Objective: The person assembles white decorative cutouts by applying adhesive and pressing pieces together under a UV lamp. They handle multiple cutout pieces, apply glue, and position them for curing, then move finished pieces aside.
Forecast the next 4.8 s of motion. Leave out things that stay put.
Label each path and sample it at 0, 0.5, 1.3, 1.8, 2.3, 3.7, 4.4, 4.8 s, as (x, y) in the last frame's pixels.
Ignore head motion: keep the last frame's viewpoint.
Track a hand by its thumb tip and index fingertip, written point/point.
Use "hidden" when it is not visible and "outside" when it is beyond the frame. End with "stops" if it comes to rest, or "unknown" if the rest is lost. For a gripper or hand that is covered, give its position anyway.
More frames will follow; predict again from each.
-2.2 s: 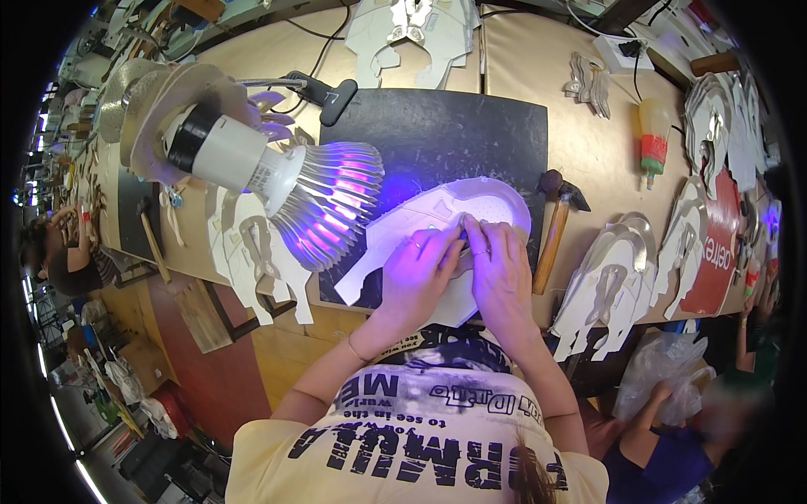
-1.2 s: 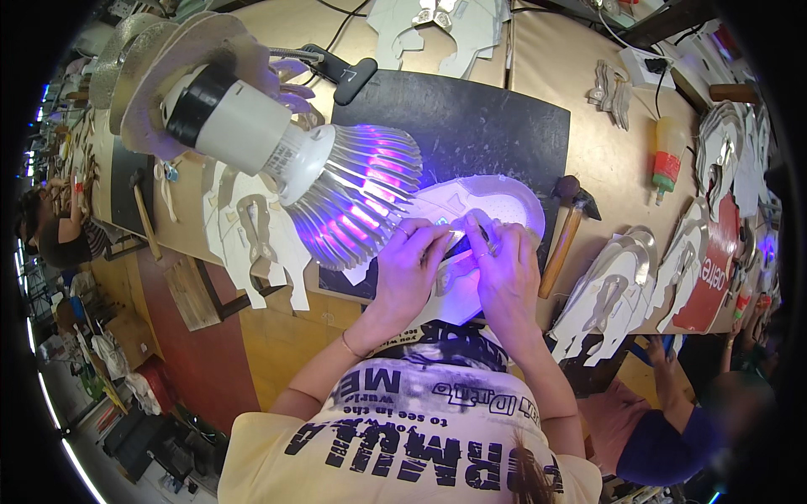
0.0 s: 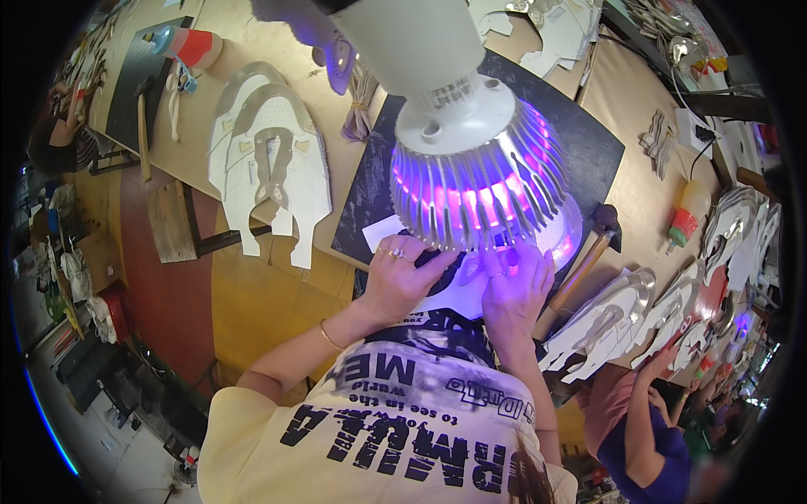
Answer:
white shoe upper cutout with metallic trim: (504, 256) (480, 270) (518, 230) (511, 213) (516, 185) (529, 237) stops
left hand: (439, 266)/(454, 249) (451, 278)/(456, 252) (444, 269)/(453, 233) (488, 220)/(494, 194) (478, 135)/(469, 112) (458, 268)/(470, 237) (459, 263)/(476, 228) (461, 260)/(478, 222)
right hand: (497, 271)/(483, 234) (497, 269)/(486, 232) (467, 272)/(469, 235) (490, 251)/(498, 218) (592, 257)/(604, 241) (480, 246)/(492, 240) (497, 232)/(515, 233) (495, 231)/(505, 243)

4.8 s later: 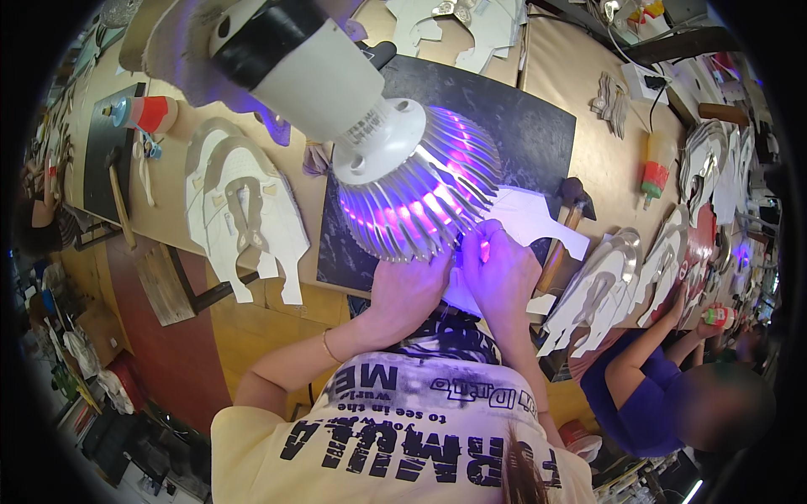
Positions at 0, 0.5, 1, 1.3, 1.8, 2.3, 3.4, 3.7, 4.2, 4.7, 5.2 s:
white shoe upper cutout with metallic trim: (504, 224) (485, 228) (484, 227) (479, 226) (481, 229) (483, 229) (480, 222) (479, 222) (481, 226) (474, 224) (484, 233)
left hand: (442, 265)/(450, 226) (441, 261)/(454, 221) (433, 266)/(468, 227) (432, 264)/(469, 226) (434, 264)/(480, 232) (447, 264)/(487, 232) (470, 285)/(494, 240) (469, 286)/(489, 242) (473, 284)/(492, 239) (473, 284)/(490, 237) (485, 273)/(498, 232)
right hand: (467, 231)/(480, 239) (484, 241)/(492, 242) (484, 235)/(489, 238) (486, 237)/(506, 243) (496, 246)/(509, 244) (511, 250)/(526, 245) (499, 263)/(511, 241) (502, 264)/(513, 242) (501, 260)/(512, 239) (475, 277)/(500, 239) (567, 257)/(577, 234)

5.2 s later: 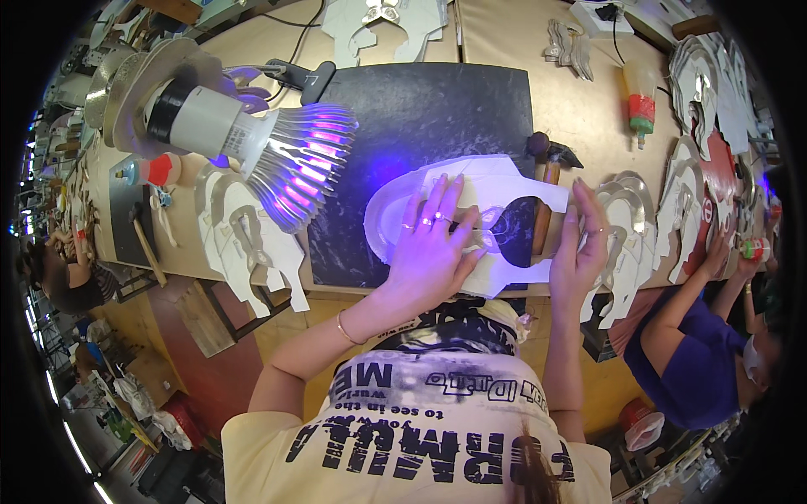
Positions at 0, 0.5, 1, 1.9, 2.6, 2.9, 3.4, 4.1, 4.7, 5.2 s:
white shoe upper cutout with metallic trim: (464, 212) (455, 208) (454, 218) (433, 190) (463, 187) (458, 188) (456, 195) stops
wooden-handled hammer: (549, 180) (549, 180) (551, 179) (472, 210) (479, 176) (479, 202) (576, 147) (551, 167) stops
left hand: (476, 252)/(477, 207) (489, 243)/(504, 208) (392, 237)/(353, 196) (376, 191)/(364, 160) (401, 204)/(393, 170) (399, 225)/(384, 178) (433, 224)/(423, 172) (446, 215)/(445, 176) (452, 188)/(450, 172) (451, 178)/(445, 170)
right hand: (556, 217)/(561, 189) (543, 207)/(561, 176) (547, 206)/(580, 166) (498, 237)/(482, 200) (489, 214)/(485, 166) (484, 242)/(480, 190) (566, 169)/(595, 140) (464, 206)/(460, 182) (484, 206)/(472, 177) (467, 213)/(457, 181)

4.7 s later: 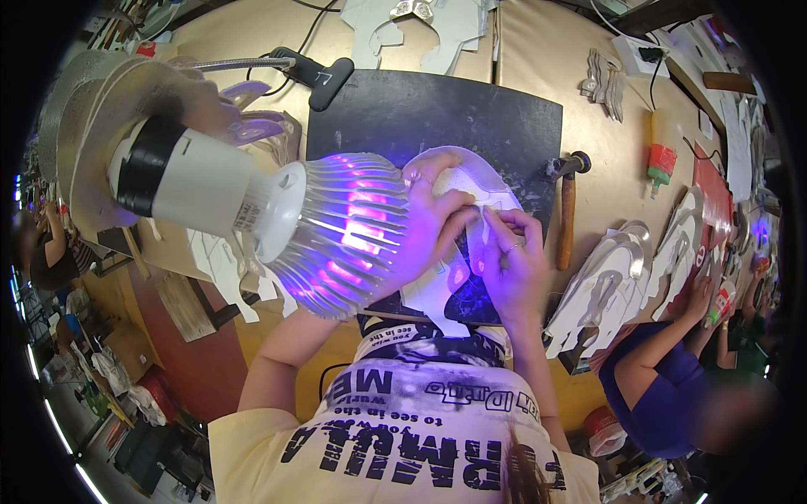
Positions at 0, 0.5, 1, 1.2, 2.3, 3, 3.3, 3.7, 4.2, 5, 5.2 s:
white shoe upper cutout with metallic trim: (464, 220) (466, 224) (461, 217) (450, 221) (540, 111) outside stops
white shoe upper cutout with metallic trim: (596, 290) (596, 290) (596, 290) (596, 290) (596, 290) (596, 290) (596, 290) (596, 290) (599, 293) (611, 352) (608, 357)
left hand: (464, 219)/(465, 201) (465, 209)/(460, 199) (438, 228)/(463, 199) (411, 236)/(406, 202) (390, 238)/(369, 215) (404, 239)/(391, 217) (439, 219)/(440, 186) (439, 14)/outside (455, 208)/(459, 145) (531, 294)/(554, 243) (551, 285)/(570, 239)
right hand: (493, 238)/(487, 210) (474, 241)/(471, 212) (483, 233)/(476, 201) (479, 227)/(468, 194) (630, 122)/(640, 112) (559, 22)/(556, 25) (578, 152)/(589, 150) (544, 215)/(575, 194) (632, 277)/(636, 272) (611, 342)/(615, 337) (607, 344)/(612, 339)

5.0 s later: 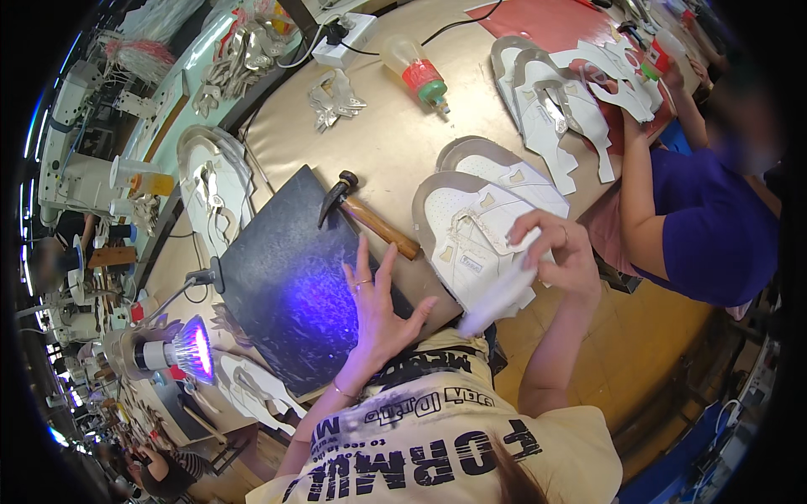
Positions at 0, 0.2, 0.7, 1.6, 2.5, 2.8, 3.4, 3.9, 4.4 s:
white shoe upper cutout with metallic trim: (507, 283) (507, 291) (465, 269) (395, 308) stops
beige U-shaped trim piece: hidden hidden hidden hidden (120, 358) (120, 358) (118, 350) (123, 346) (100, 332)
left hand: (424, 294)/(389, 247) (428, 273)/(399, 231) (460, 268)/(447, 243) (289, 322)/(270, 320) (179, 367)/(174, 365) (141, 367)/(133, 373) (122, 345)/(106, 337) (113, 343)/(102, 329) (104, 337)/(96, 323)
right hand: (532, 265)/(525, 258) (536, 269)/(530, 262) (502, 190)/(503, 174) (495, 165)/(505, 164) (425, 197)/(425, 168) (350, 318)/(332, 297) stops

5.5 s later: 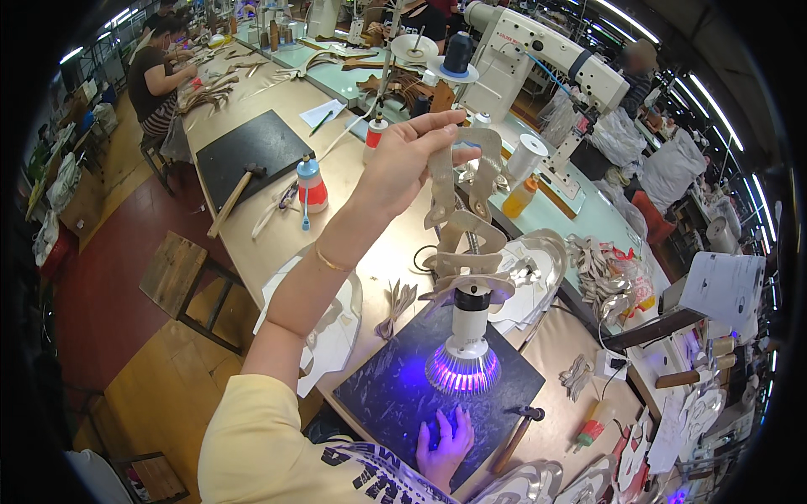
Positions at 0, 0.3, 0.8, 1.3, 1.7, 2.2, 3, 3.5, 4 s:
beige U-shaped trim piece: (470, 229) (471, 234) (478, 203) (465, 190) (466, 184) hidden hidden hidden hidden
beige U-shaped trim piece: (467, 262) (467, 262) (467, 262) (467, 262) (467, 262) (470, 262) (484, 229) (467, 241) (473, 240)
left hand: (450, 128)/(462, 118) (469, 212)/(487, 192) (474, 198)/(484, 186) (469, 165)/(482, 157) (468, 157)/(480, 148) (468, 249)/(480, 247) (479, 213)/(477, 210) (484, 233)/(478, 226) (457, 281)/(457, 273)

